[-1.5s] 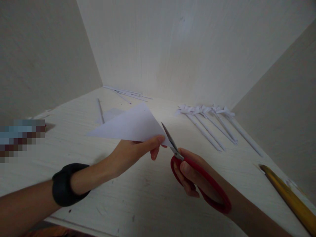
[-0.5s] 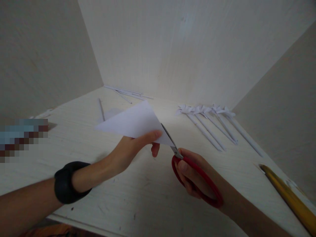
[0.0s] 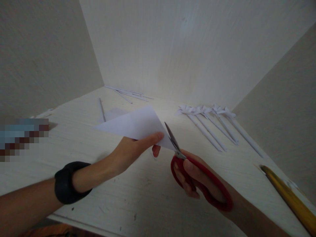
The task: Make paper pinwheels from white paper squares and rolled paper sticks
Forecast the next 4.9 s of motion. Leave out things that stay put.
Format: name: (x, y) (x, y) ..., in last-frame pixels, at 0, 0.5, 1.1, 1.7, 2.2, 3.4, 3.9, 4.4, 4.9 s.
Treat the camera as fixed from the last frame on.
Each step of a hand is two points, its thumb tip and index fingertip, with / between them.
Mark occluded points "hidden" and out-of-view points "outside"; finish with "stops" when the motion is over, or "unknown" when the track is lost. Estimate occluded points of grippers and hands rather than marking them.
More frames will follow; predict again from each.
white paper square: (139, 127) (144, 130) (144, 131) (143, 131) (144, 130) (155, 143) stops
red-handled scissors: (189, 167) (188, 169) (187, 169) (186, 170) (186, 170) (193, 173) (192, 173) stops
left hand: (162, 132)/(150, 154) (165, 137)/(154, 158) (165, 137)/(154, 158) (165, 138)/(154, 158) (165, 137)/(155, 156) (175, 155)/(163, 175) (177, 155)/(161, 176) (180, 155)/(164, 183) (177, 155)/(161, 177)
right hand: (179, 160)/(180, 172) (174, 161)/(177, 171) (171, 163)/(176, 172) (171, 164)/(174, 174) (172, 160)/(172, 173) (181, 161)/(173, 172) (181, 161)/(166, 172) stops

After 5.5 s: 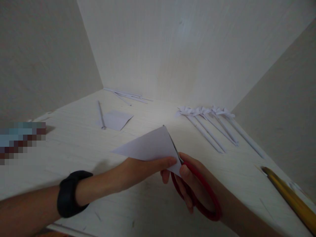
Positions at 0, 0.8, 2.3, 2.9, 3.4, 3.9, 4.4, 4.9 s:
white paper square: (154, 147) (159, 160) (169, 150) (171, 148) (178, 145) (169, 152) (174, 146) (181, 155)
red-handled scissors: (188, 175) (193, 152) (186, 152) (190, 168) stops
left hand: (177, 157)/(162, 180) (177, 184)/(183, 191) (177, 173)/(173, 184) (172, 161)/(173, 171) (165, 160)/(166, 161) (169, 173)/(177, 162) (170, 161)/(170, 156) (166, 145)/(170, 148)
right hand: (178, 165)/(167, 179) (175, 162)/(185, 155) (184, 156)/(176, 152) (177, 161)/(181, 168) (183, 156)/(186, 161) (174, 171)/(176, 174) (180, 161)/(184, 165) (191, 152)/(192, 158)

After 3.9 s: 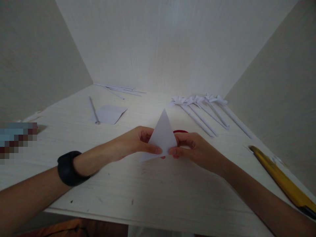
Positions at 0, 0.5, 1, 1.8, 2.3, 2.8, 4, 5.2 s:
white paper square: (162, 138) (166, 132) (173, 139) (162, 143) (159, 135) (161, 133) (163, 135) (155, 145)
left hand: (162, 156)/(170, 146) (163, 145)/(163, 142) (159, 131)/(163, 135) (161, 134)/(164, 119) (166, 145)/(170, 134) (164, 149)/(168, 144) (162, 155)/(167, 149) (160, 133)/(163, 137)
right hand: (166, 153)/(169, 156) (171, 144)/(176, 148) (182, 135)/(184, 141) (172, 140)/(174, 147) (169, 139)/(174, 147) (169, 140)/(176, 149) (170, 138)/(178, 147) (167, 150)/(177, 156)

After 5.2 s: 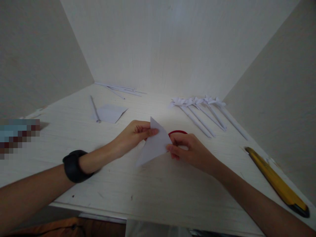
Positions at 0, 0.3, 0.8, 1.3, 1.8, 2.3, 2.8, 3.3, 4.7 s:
white paper square: (154, 144) (154, 146) (155, 146) (154, 145) (157, 140) (169, 142) (163, 135) (164, 132) (160, 135)
left hand: (159, 132)/(162, 136) (157, 124)/(162, 127) (155, 123)/(159, 126) (158, 124)/(160, 127) (162, 140)/(166, 141) (157, 124)/(163, 136) (166, 157)/(166, 153) (167, 164)/(166, 161) (164, 137)/(166, 124)
right hand: (165, 148)/(176, 154) (165, 150)/(175, 155) (165, 151)/(174, 156) (166, 149)/(176, 155) (167, 148)/(171, 154) (186, 142)/(171, 134) (183, 138)/(165, 129) (184, 137)/(168, 124) (168, 140)/(172, 144)

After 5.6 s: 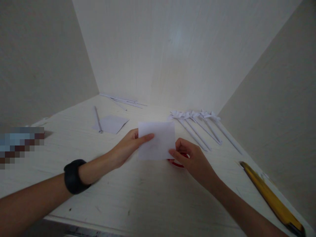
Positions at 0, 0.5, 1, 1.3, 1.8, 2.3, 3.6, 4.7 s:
white paper square: (157, 140) (155, 146) (161, 153) (166, 147) (157, 153) (160, 148) (166, 156) (170, 152)
left hand: (156, 135)/(159, 135) (157, 146)/(160, 138) (162, 158)/(164, 146) (160, 151)/(165, 146) (159, 150)/(163, 151) (161, 148)/(166, 147) (162, 156)/(159, 165) (162, 157)/(160, 164)
right hand: (168, 150)/(178, 156) (168, 154)/(167, 153) (167, 153)/(168, 150) (174, 147)/(173, 145) (174, 157)/(160, 148) (173, 154)/(164, 143) (166, 152)/(170, 158) (168, 150)/(176, 155)

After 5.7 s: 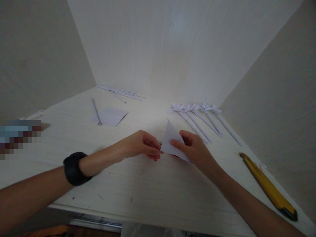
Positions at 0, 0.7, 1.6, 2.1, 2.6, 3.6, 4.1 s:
white paper square: (172, 142) (172, 142) (170, 139) (170, 140) (169, 137) stops
left hand: (162, 155)/(161, 154) (162, 152)/(160, 154) (159, 145)/(156, 147) (159, 146)/(156, 147) (159, 144)/(155, 144) stops
right hand: (170, 141)/(178, 146) (170, 141)/(178, 146) (174, 137)/(179, 140) (174, 137)/(179, 142) stops

